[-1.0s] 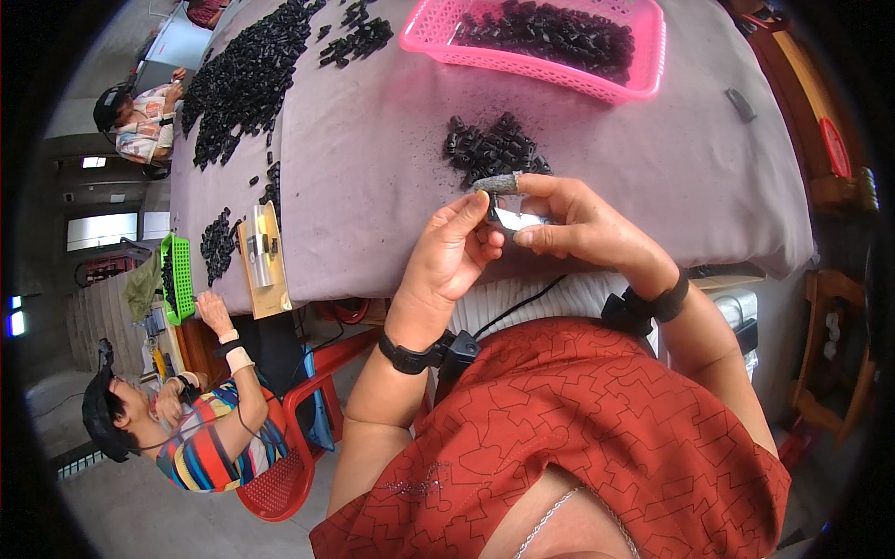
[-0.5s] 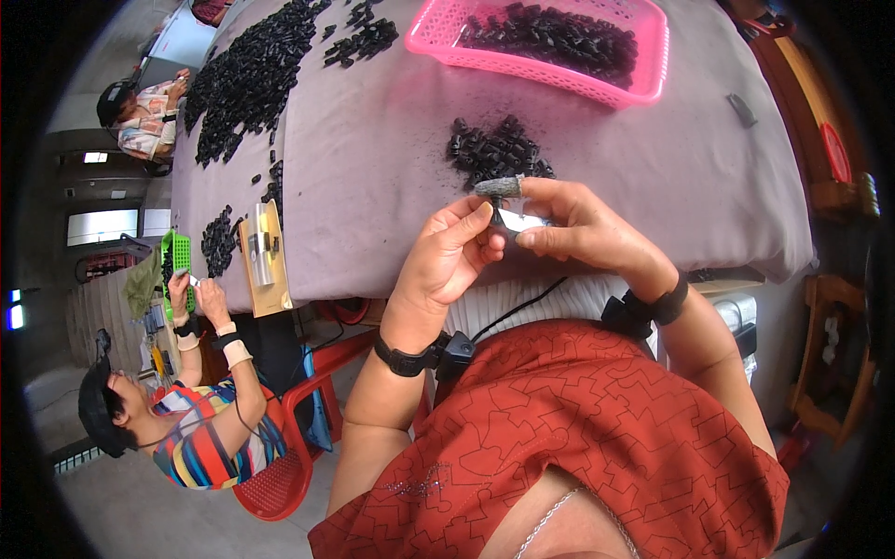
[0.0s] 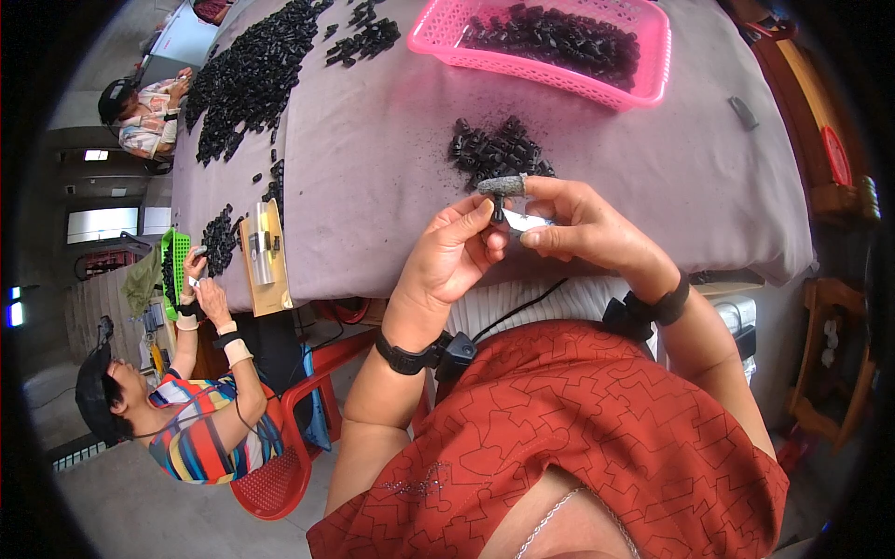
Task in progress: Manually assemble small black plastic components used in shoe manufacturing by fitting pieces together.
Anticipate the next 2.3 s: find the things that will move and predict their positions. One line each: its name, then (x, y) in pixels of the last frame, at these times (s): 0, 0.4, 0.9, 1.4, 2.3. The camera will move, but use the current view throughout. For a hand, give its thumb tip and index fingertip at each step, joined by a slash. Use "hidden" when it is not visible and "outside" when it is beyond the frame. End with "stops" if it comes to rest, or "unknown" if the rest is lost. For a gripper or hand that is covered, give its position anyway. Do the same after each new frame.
small metal trimming knife: (527, 222) (527, 220) (527, 224) (525, 219) (604, 127)
left hand: (484, 202)/(499, 198) (484, 199)/(498, 199) (481, 201)/(497, 200) (486, 203)/(498, 200) (523, 102)/(530, 94)
right hand: (526, 236)/(496, 197) (525, 231)/(497, 201) (524, 237)/(501, 210) (521, 236)/(495, 203) (593, 131)/(581, 119)

